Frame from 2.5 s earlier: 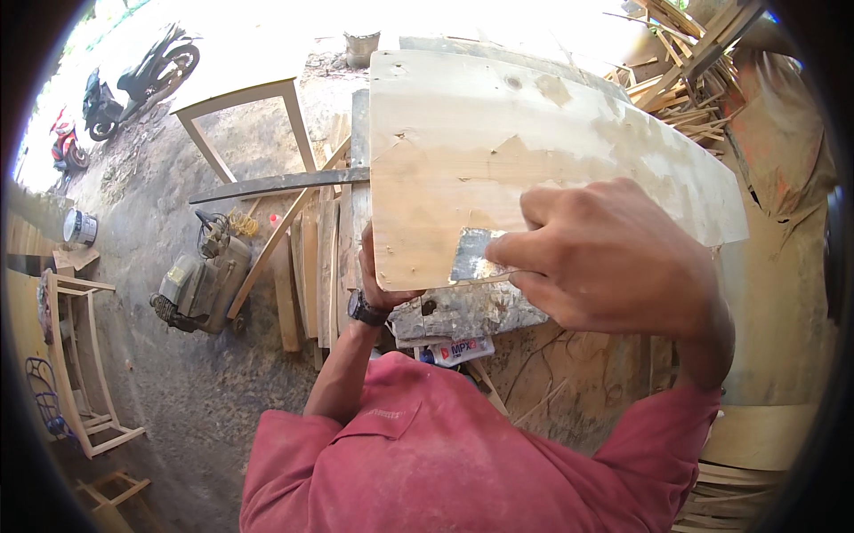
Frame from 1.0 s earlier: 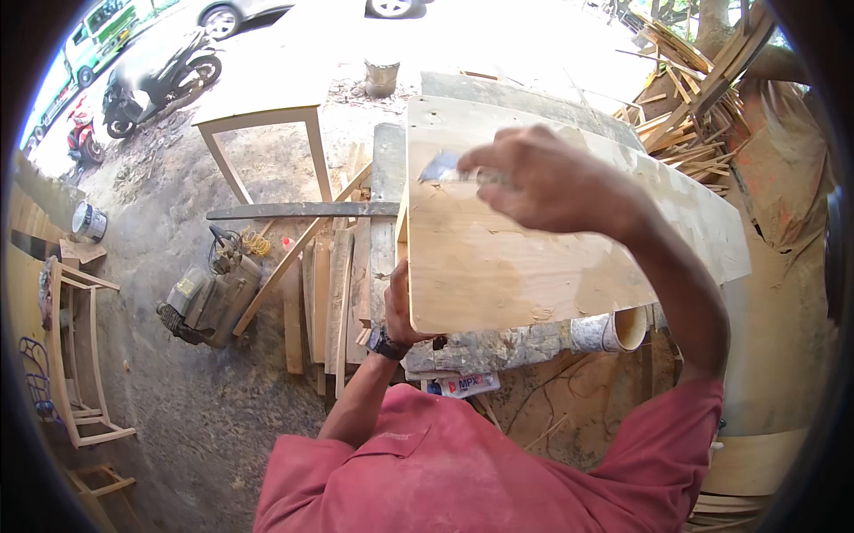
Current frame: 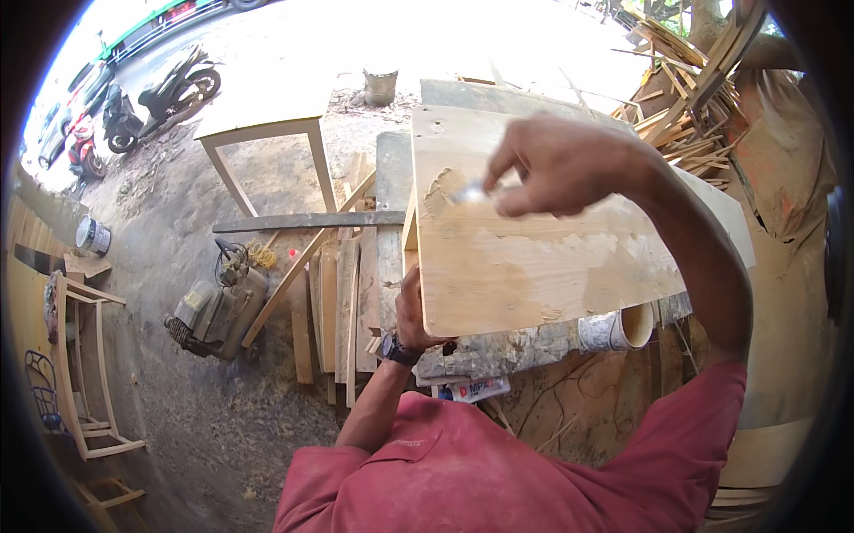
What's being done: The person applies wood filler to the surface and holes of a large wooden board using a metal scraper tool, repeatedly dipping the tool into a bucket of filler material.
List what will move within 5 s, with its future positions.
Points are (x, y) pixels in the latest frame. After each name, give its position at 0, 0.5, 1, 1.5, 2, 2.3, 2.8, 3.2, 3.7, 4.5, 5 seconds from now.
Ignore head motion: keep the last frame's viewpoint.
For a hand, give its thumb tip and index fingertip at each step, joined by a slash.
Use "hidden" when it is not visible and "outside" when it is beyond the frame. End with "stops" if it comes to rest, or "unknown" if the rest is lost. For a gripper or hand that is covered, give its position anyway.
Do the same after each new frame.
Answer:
metal putty scraper: (475, 192) (460, 182) (475, 189) (436, 141) (434, 152) (443, 118) (471, 161) (421, 95) (416, 140) (458, 115) (448, 113)
right hand: (506, 200)/(495, 186) (495, 204)/(478, 188) (515, 194)/(491, 181) (455, 166)/(450, 153) (466, 167)/(459, 156) (470, 125)/(468, 120) (492, 156)/(488, 149) (437, 81)/(446, 94) (421, 106)/(444, 113) (473, 130)/(468, 118) (471, 119)/(463, 111)

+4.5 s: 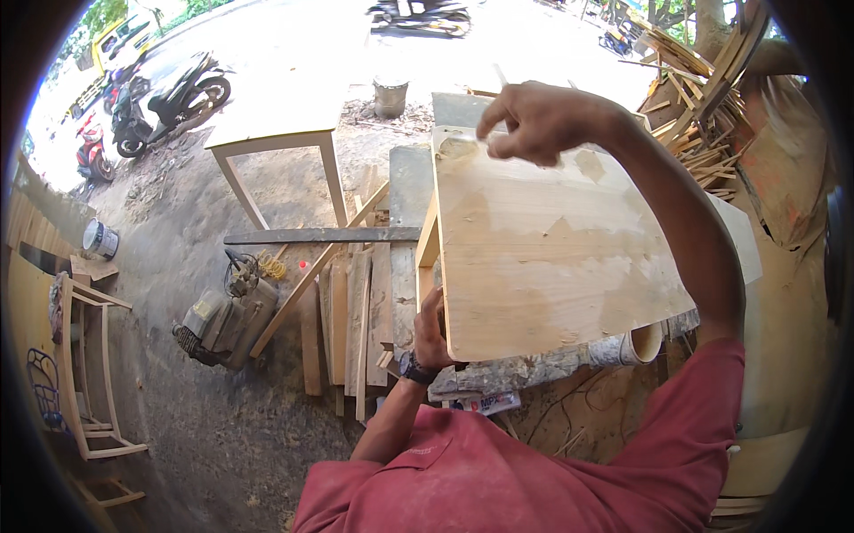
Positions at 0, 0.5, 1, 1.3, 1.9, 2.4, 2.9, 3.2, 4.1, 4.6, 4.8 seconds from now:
metal putty scraper: (483, 137) (472, 135) (458, 126) (455, 125) (459, 133) (470, 151) (470, 131) (508, 127) (487, 114) (549, 158) (553, 190)
left hand: (484, 336)/(441, 283) (484, 334)/(443, 283) (483, 335)/(441, 284) (482, 335)/(440, 285) (480, 332)/(439, 285) (482, 334)/(440, 283) (477, 331)/(439, 287) (470, 324)/(439, 286) (454, 326)/(433, 296) (423, 328)/(417, 305) (427, 329)/(417, 306)
right hand: (499, 154)/(492, 140) (496, 143)/(487, 133) (481, 138)/(474, 126) (480, 148)/(476, 135) (489, 152)/(475, 139) (502, 159)/(485, 147) (503, 137)/(484, 127) (529, 120)/(510, 117) (498, 100)/(485, 102) (560, 170)/(555, 154) (569, 215)/(569, 211)

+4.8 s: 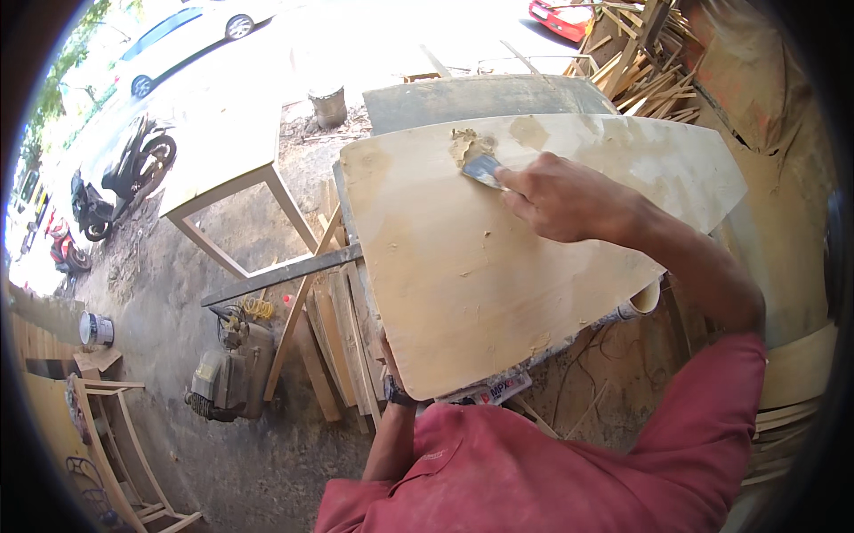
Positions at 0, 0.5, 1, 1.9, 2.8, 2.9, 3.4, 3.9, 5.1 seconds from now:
metal putty scraper: (490, 173) (504, 169) (481, 129) (483, 145) (473, 121) (476, 141) (467, 112) (567, 158) (712, 253)
left hand: (409, 341)/(394, 320) (427, 332)/(398, 308) (441, 337)/(404, 306) (457, 341)/(408, 305) (450, 339)/(400, 308) (452, 338)/(403, 307) (457, 343)/(411, 306) (409, 342)/(405, 316) (416, 344)/(399, 324)
right hand: (513, 197)/(515, 190) (525, 164)/(530, 171) (511, 143)/(505, 143) (498, 151)/(510, 155) (491, 147)/(487, 133) (499, 158)/(491, 137) (492, 113)/(475, 108) (578, 147)/(573, 147) (724, 266)/(709, 244)

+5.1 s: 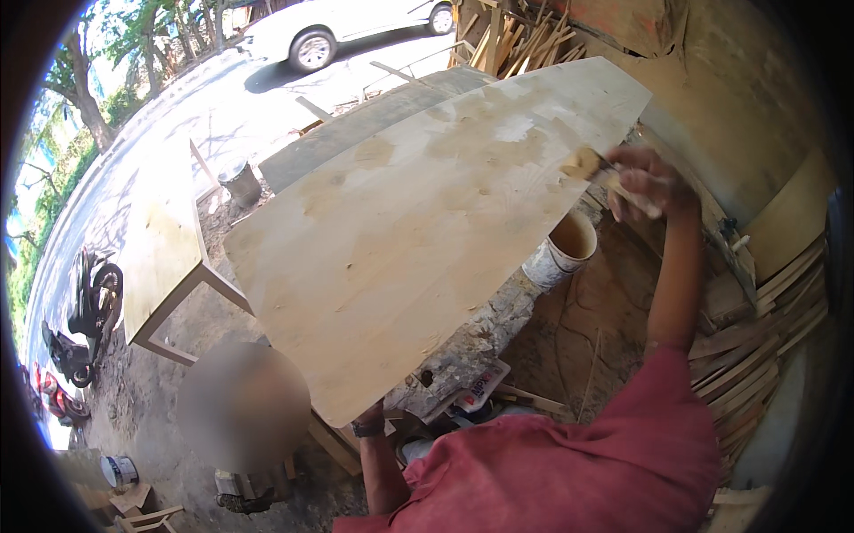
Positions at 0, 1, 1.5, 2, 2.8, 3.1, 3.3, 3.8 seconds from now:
metal putty scraper: (603, 175) (601, 309) (573, 201) (578, 181) (601, 245) (550, 244) hidden hidden
left hand: (372, 380)/(351, 368) (424, 309)/(384, 317) (412, 305)/(368, 316) (409, 312)/(375, 308) (399, 313)/(354, 333) (416, 325)/(357, 351) (422, 326)/(363, 349) (415, 334)/(356, 363)
right hand: (622, 181)/(596, 167) (606, 308)/(600, 311) (588, 199)/(576, 196) (596, 166)/(586, 170) (614, 254)/(598, 244) (564, 241)/(559, 242) (546, 258)/(545, 261) (543, 259)/(541, 262)

